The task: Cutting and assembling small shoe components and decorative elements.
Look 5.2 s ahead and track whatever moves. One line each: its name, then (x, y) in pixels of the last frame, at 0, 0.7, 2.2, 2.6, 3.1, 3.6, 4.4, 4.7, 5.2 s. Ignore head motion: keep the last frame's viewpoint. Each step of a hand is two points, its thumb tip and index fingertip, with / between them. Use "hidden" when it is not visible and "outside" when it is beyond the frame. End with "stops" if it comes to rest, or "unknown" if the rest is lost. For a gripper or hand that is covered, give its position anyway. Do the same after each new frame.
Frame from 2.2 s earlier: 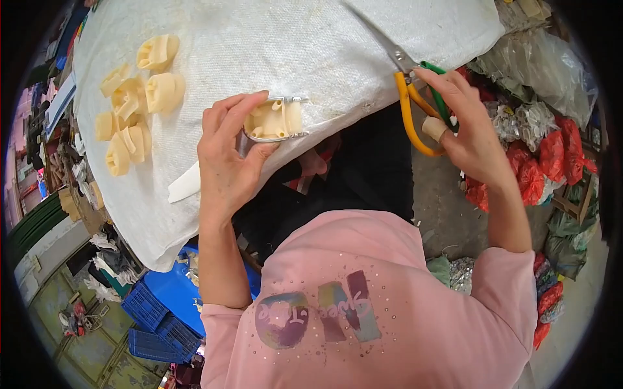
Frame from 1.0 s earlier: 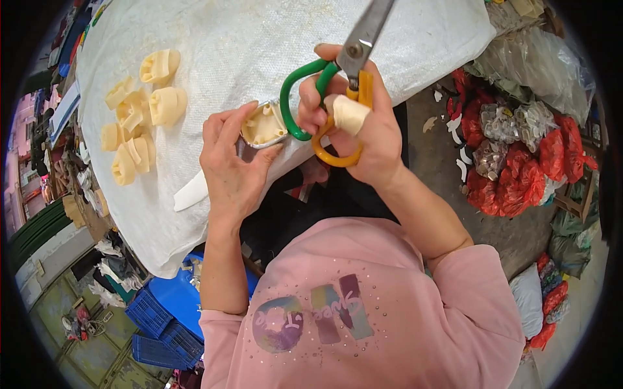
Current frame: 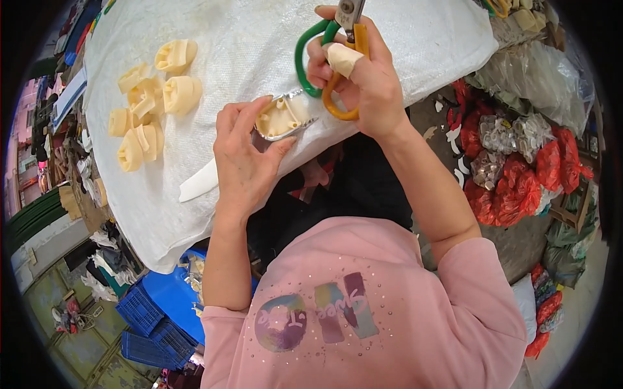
scissors with green and orange handles: (345, 27) (358, 56) (384, 14) (357, 53) (344, 55) (374, 48) (318, 22) (286, 47) (295, 52)
cream shoe heel with silver covering: (283, 117) (283, 112) (185, 218) (290, 125) stops
left hand: (282, 141)/(267, 99) (286, 136)/(269, 97) (200, 245)/(173, 192) (300, 141)/(272, 114) stops
right hand: (330, 52)/(314, 17) (349, 89)/(332, 41) (386, 41)/(380, 2) (357, 71)/(342, 23) (348, 72)/(334, 38) (384, 71)/(354, 17) (317, 61)/(297, 19) (298, 71)/(283, 25) (302, 69)/(293, 22)

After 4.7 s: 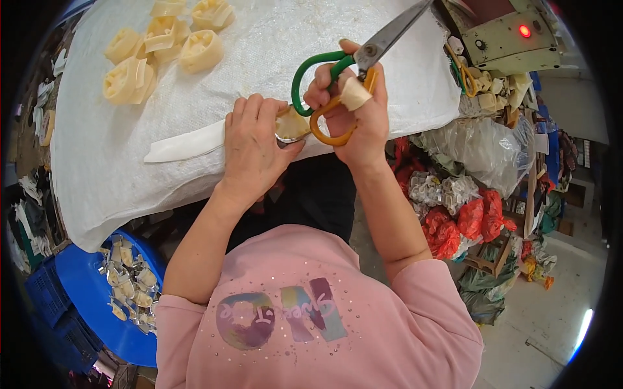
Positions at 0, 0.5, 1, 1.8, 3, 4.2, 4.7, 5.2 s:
scissors with green and orange handles: (361, 62) (366, 69) (384, 72) (367, 50) (374, 53) stops
cream shoe heel with silver covering: (291, 125) (294, 124) (297, 123) (126, 200) hidden hidden hidden hidden
right hand: (350, 81)/(350, 45) (357, 82)/(357, 47) (361, 87)/(368, 52) (369, 73)/(372, 44) (353, 91)/(354, 64) (357, 96)/(358, 74) stops

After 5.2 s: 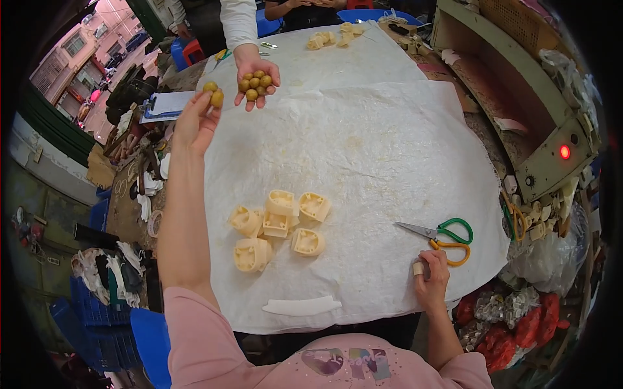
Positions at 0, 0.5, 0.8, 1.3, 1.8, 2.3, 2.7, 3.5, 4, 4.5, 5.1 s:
bunch of small yellow-green fruits: (213, 94) (209, 164) (236, 220) (229, 252) (234, 251) (301, 268) (323, 297) (277, 330) (268, 328) (254, 331) (255, 329)
small yellow-green fruit: hidden hidden hidden (272, 79) (274, 61) (306, 277) (331, 308) hidden hidden hidden hidden
left hand: (209, 93)/(210, 87) (201, 168)/(207, 156) (224, 222)/(229, 209) (221, 255)/(224, 242) (226, 254)/(228, 240) (292, 267)/(294, 251) (310, 286)/(328, 281) (268, 313)/(278, 306) (256, 314)/(266, 306) (243, 319)/(250, 310) (244, 316)/(252, 309)
right hand: (421, 268)/(424, 255) (401, 241)/(403, 229) (291, 92)/(282, 76) (278, 84)/(268, 80) (279, 64)/(274, 53) (310, 286)/(311, 268) (330, 314)/(325, 303) outside (364, 341)/(359, 331) (360, 334)/(360, 326) (364, 335)/(359, 328)

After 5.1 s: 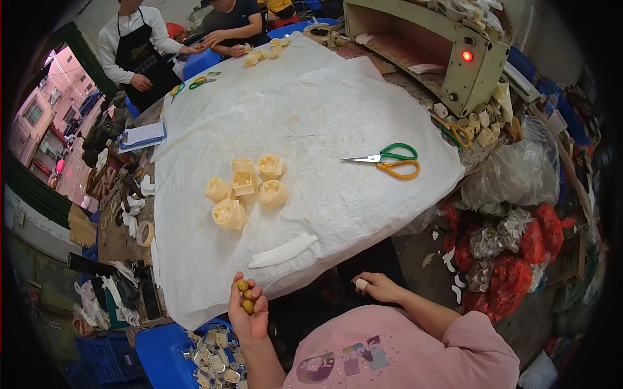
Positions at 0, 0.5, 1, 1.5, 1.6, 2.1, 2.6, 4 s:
bunch of small yellow-green fruits: (246, 296) (248, 298) (252, 298) (259, 296) (264, 296) (301, 292) (317, 289) (300, 275)
green and brown fruit peels and scraps: hidden (344, 363) (354, 333) (370, 290) (371, 289) hidden hidden (392, 315)
left hand: (233, 284)/(238, 275) (234, 286)/(241, 275) (237, 287)/(244, 277) (246, 285)/(254, 273) (250, 282)/(259, 270) (288, 278)/(301, 275) (310, 274)/(320, 271) (294, 267)/(298, 255)
right hand: (359, 285)/(353, 281) (385, 311)/(303, 369) (355, 291)/(326, 329) (374, 251)/(355, 276) (375, 250)/(358, 273) (351, 281)/(346, 274) (358, 284)/(350, 282) (407, 265)/(363, 309)

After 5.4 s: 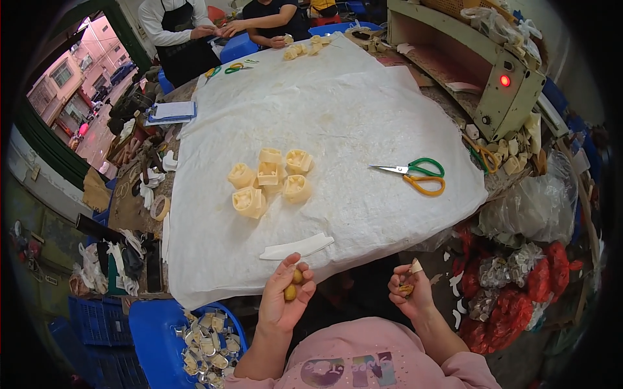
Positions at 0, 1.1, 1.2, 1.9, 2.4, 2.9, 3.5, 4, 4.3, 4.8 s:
bunch of small yellow-green fruits: (293, 285) (290, 273) (287, 276) (269, 281) (270, 281) (269, 281) (263, 283) (264, 283) (264, 284) (268, 280)
green and brown fruit peels and scraps: (405, 290) (397, 292) (394, 293) (384, 296) (377, 300) (372, 310) (358, 316) (350, 336) (344, 342) (343, 357)
left hand: (291, 268)/(296, 256) (287, 259)/(293, 244) (283, 260)/(288, 247) (263, 266)/(268, 254) (261, 267)/(269, 258) (261, 267)/(268, 258) (255, 269)/(261, 260) unknown
right hand: (416, 258)/(401, 270) (408, 261)/(391, 272) (402, 262)/(386, 273) (389, 267)/(374, 278) (379, 276)/(361, 284) (391, 271)/(349, 297) (373, 277)/(330, 304) (369, 304)/(315, 336) (368, 321)/(310, 343) (368, 325)/(307, 372)

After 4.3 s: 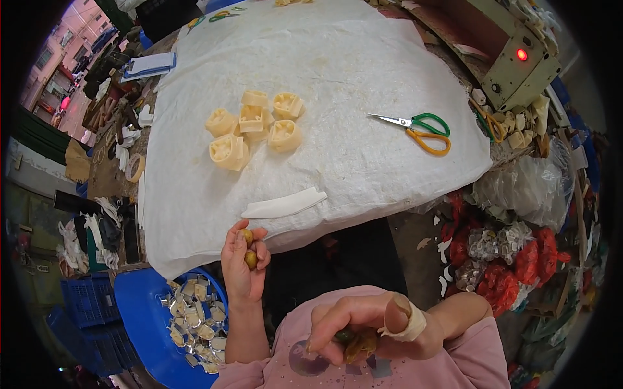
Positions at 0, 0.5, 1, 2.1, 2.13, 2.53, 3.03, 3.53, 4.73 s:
bunch of small yellow-green fruits: (248, 249) (253, 245) (254, 243) (246, 242) (247, 241) (261, 222) (281, 216) (288, 222) (297, 231)
green and brown fruit peels and scraps: (356, 342) (352, 358) (350, 354) (405, 237) (409, 239) (431, 265) hidden hidden hidden
left hand: (238, 231)/(246, 221) (240, 228)/(253, 215) (241, 226)/(256, 213) (238, 225)/(253, 213) (238, 225)/(254, 213) (255, 202)/(270, 192) (279, 195)/(292, 186) (282, 201)/(293, 191) (290, 211)/(302, 205)
right hand: (391, 318)/(311, 340) (388, 320)/(306, 371) (387, 315)/(306, 376) (427, 198)/(394, 216) (429, 199)/(399, 215) (435, 255)/(434, 255) (474, 277)/(473, 279) (451, 254)/(444, 253) (456, 324)/(420, 359)

